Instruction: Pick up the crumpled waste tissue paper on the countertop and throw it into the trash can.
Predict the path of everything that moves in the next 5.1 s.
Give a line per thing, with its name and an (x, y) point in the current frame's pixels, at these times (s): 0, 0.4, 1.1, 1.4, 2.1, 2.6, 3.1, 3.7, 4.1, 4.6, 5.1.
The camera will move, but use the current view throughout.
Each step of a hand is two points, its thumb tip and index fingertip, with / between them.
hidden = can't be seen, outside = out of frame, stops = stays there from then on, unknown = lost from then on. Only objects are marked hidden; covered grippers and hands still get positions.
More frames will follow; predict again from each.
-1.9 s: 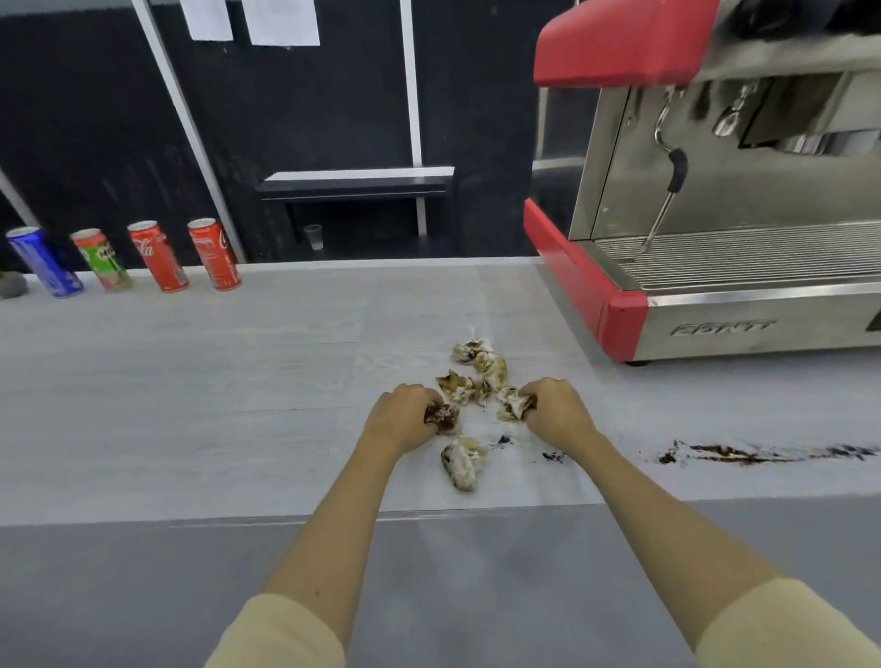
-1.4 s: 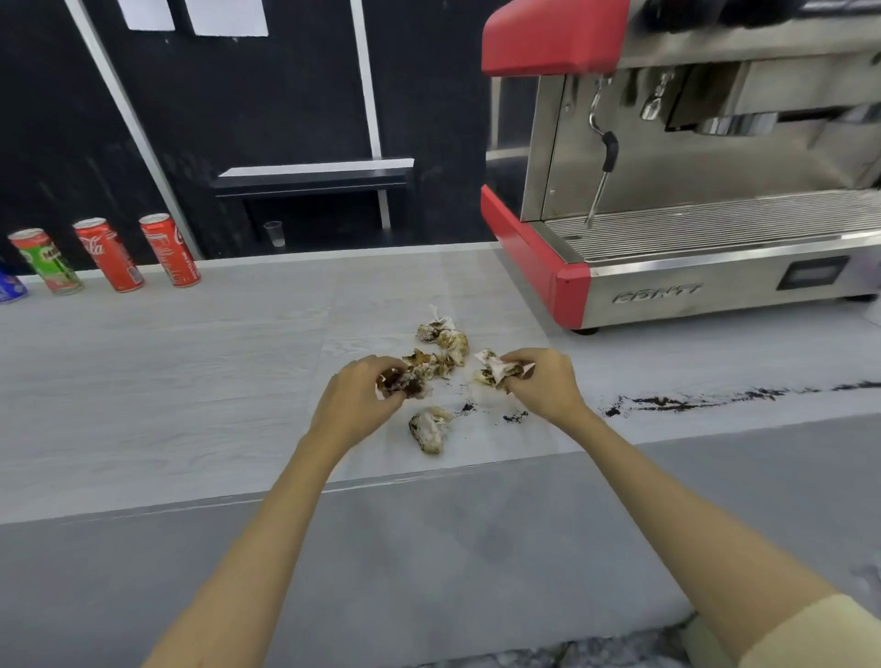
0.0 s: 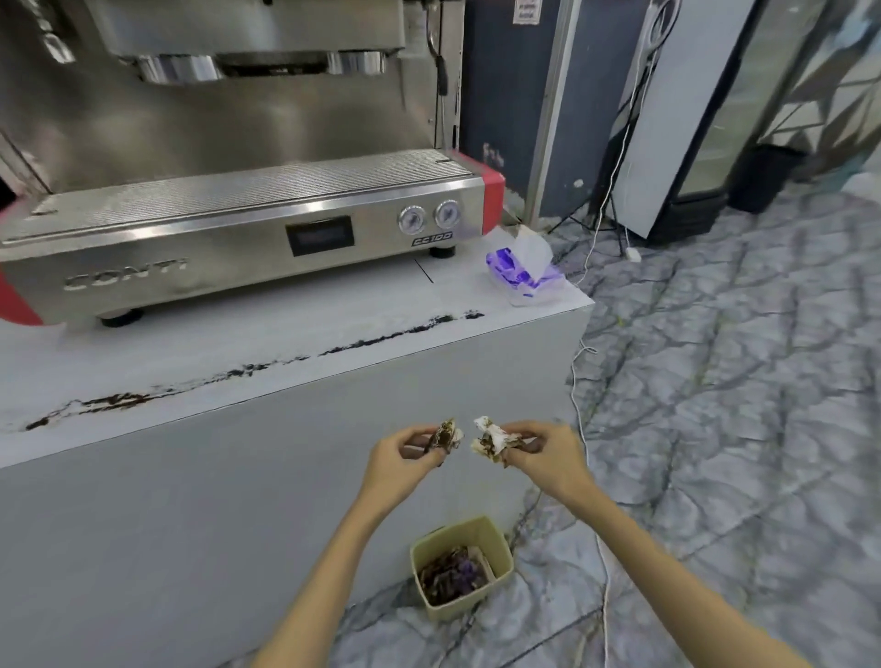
crumpled dark-stained tissue: (443, 438) (477, 455) (450, 570) hidden hidden hidden hidden hidden hidden hidden hidden
crumpled stained white tissue: (490, 438) (517, 447) (475, 554) hidden hidden hidden hidden hidden hidden hidden hidden
crumpled stained beige tissue: outside outside outside outside outside outside outside outside outside (96, 451) (391, 442)
crumpled brown-stained tissue: outside outside outside outside outside outside outside outside outside (175, 416) (438, 432)
left hand: (445, 450)/(442, 430) (475, 467)/(468, 451) (456, 576)/(446, 564) (451, 561)/(447, 555) (268, 482)/(264, 465) outside outside outside outside (88, 478)/(103, 460) (389, 455)/(399, 443)
right hand: (503, 453)/(496, 432) (527, 456)/(520, 444) (477, 562)/(477, 551) (483, 548)/(481, 540) (332, 459)/(328, 436) outside outside outside outside (181, 437)/(178, 420) (443, 446)/(445, 434)

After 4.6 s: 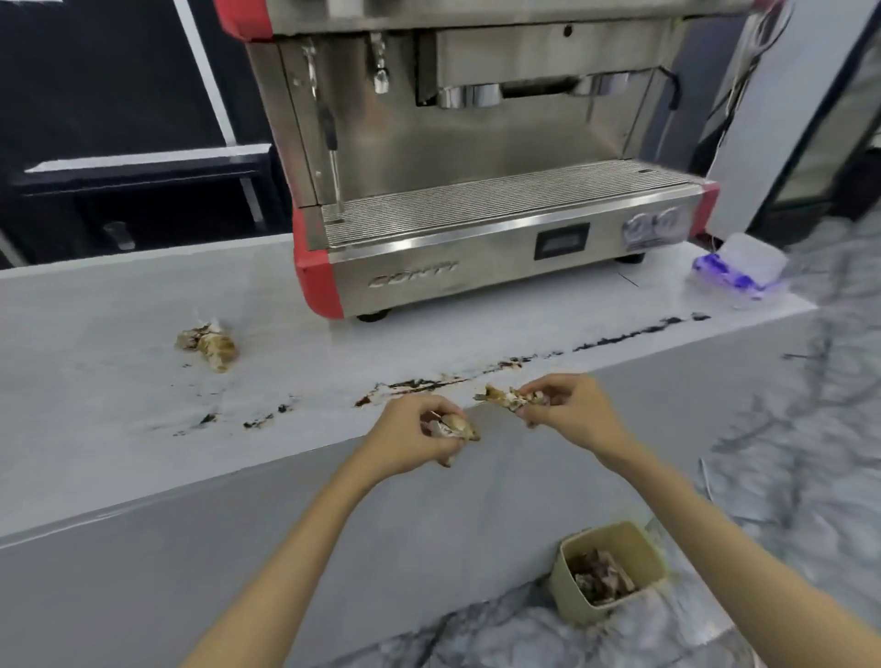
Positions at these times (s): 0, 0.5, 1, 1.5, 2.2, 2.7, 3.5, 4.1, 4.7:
crumpled stained beige tissue: (452, 426) (659, 433) (691, 432) (627, 514) hidden hidden hidden hidden hidden
crumpled brown-stained tissue: (509, 398) (709, 425) (723, 425) (667, 495) hidden hidden hidden hidden hidden
left hand: (454, 447)/(464, 433) (669, 445)/(671, 434) (707, 440)/(708, 433) (643, 518)/(636, 510) (619, 534)/(609, 532) (611, 440)/(595, 430) (190, 441)/(196, 424) (174, 344)/(186, 305) (193, 334)/(215, 322)
right hand: (520, 416)/(518, 401) (718, 439)/(714, 427) (732, 435)/(725, 429) (673, 501)/(668, 496) (652, 521)/(639, 509) (669, 434)/(645, 416) (246, 429)/(243, 408) (208, 342)/(206, 328) (212, 353)/(206, 340)

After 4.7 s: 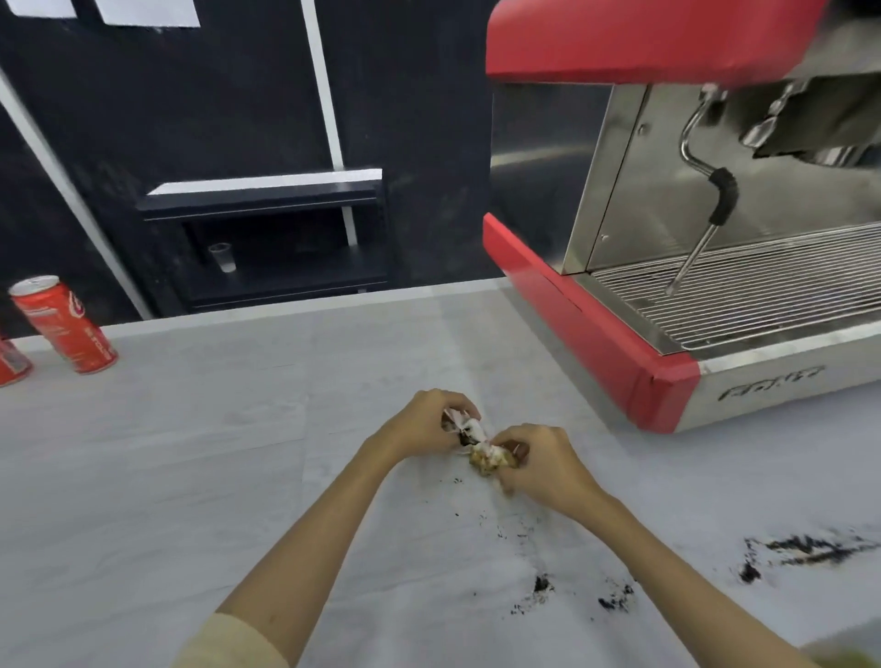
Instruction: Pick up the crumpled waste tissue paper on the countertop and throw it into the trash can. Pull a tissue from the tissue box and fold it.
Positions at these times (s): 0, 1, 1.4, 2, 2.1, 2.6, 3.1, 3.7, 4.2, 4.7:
crumpled stained white tissue: (464, 426) (834, 552) outside outside outside outside outside hidden hidden hidden
crumpled yellow-stained tissue: (490, 457) outside outside outside outside outside hidden hidden hidden hidden
left hand: (457, 434)/(478, 419) (851, 587)/(857, 552) outside outside outside outside outside outside outside outside
right hand: (504, 471)/(487, 449) outside outside outside outside outside outside outside outside outside

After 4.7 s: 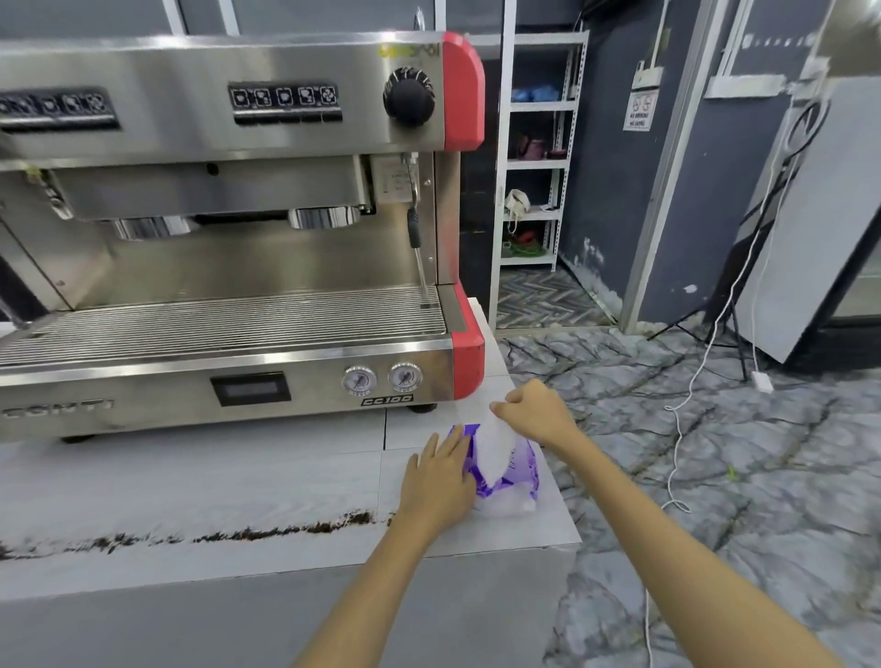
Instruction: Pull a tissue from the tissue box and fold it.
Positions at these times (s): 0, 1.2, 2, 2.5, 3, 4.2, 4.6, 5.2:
clean white tissue sheet: (496, 446) (522, 439) (546, 379) (393, 388) outside outside outside outside
left hand: (464, 468)/(467, 426) (482, 484)/(476, 433) (444, 454)/(448, 416) (372, 422)/(359, 333) outside outside outside outside
right hand: (494, 406)/(527, 410) (542, 416)/(557, 430) (578, 334)/(573, 340) (396, 334)/(387, 341) outside outside outside outside

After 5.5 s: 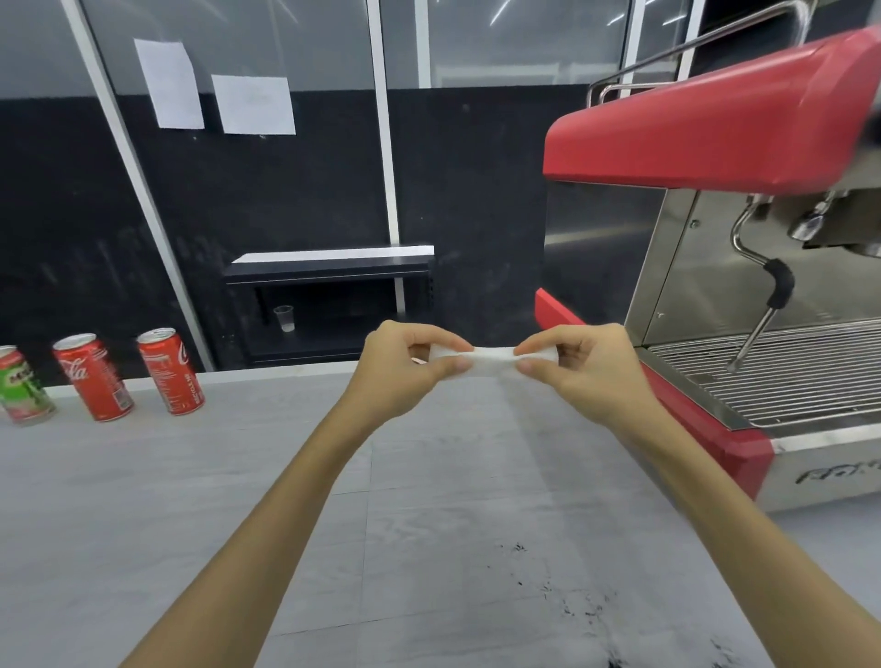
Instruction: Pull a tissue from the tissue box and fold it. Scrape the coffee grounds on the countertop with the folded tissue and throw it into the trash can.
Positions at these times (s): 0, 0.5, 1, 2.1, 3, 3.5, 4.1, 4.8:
clean white tissue sheet: (493, 359) (466, 441) (455, 475) (426, 436) (499, 532) (561, 629) (557, 514) (613, 624)
left hand: (469, 358)/(471, 347) (440, 437)/(446, 431) (430, 474)/(436, 468) (402, 433)/(413, 431) (469, 527)/(482, 524) (522, 625)/(539, 618) (519, 510)/(535, 510) (572, 608)/(588, 611)
right hand: (515, 363)/(512, 354) (494, 435)/(488, 433) (485, 463)/(476, 468) (456, 425)/(441, 428) (530, 517)/(517, 522) (592, 605)/(574, 613) (596, 506)/(574, 508) (659, 615)/(635, 623)

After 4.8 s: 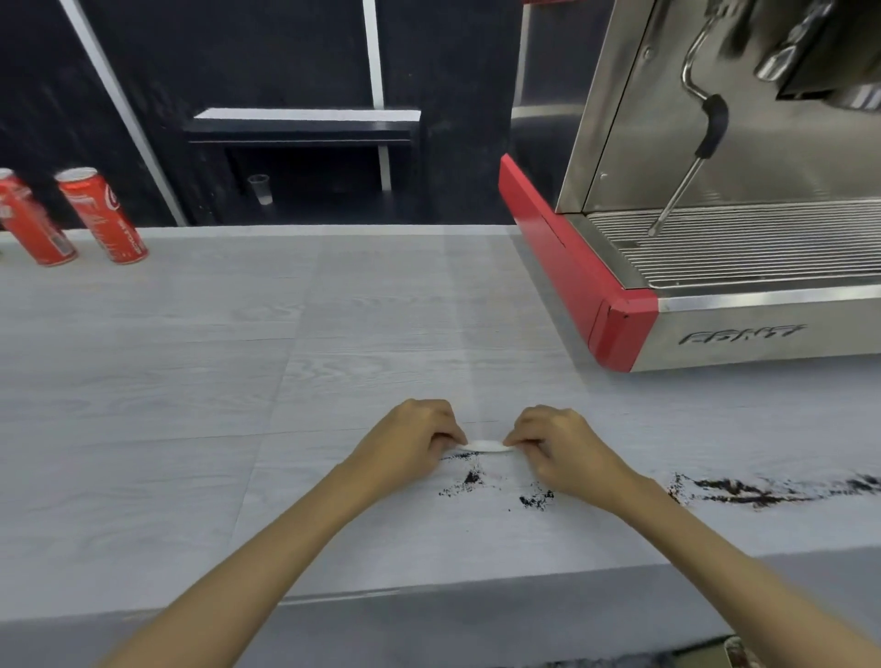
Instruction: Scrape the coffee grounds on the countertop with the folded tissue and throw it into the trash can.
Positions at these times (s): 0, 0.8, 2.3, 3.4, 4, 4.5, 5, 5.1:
clean white tissue sheet: (485, 446) (364, 468) (529, 449) (481, 495) (522, 489) (572, 479) (634, 474) (641, 474)
dark coffee grounds: (498, 486) (498, 486) (498, 486) (498, 486) (501, 468) (512, 471) (554, 470) (558, 471)
left hand: (449, 432)/(466, 436) (330, 487)/(342, 479) (492, 443)/(507, 443) (467, 523)/(467, 517) (510, 523)/(517, 515) (564, 512)/(567, 501) (634, 505)/(635, 498) (641, 505)/(645, 499)
right hand: (525, 442)/(505, 448) (394, 434)/(379, 447) (573, 434)/(550, 440) (498, 454)/(483, 467) (536, 451)/(520, 462) (584, 441)/(565, 452) (638, 433)/(620, 448) (643, 434)/(627, 448)

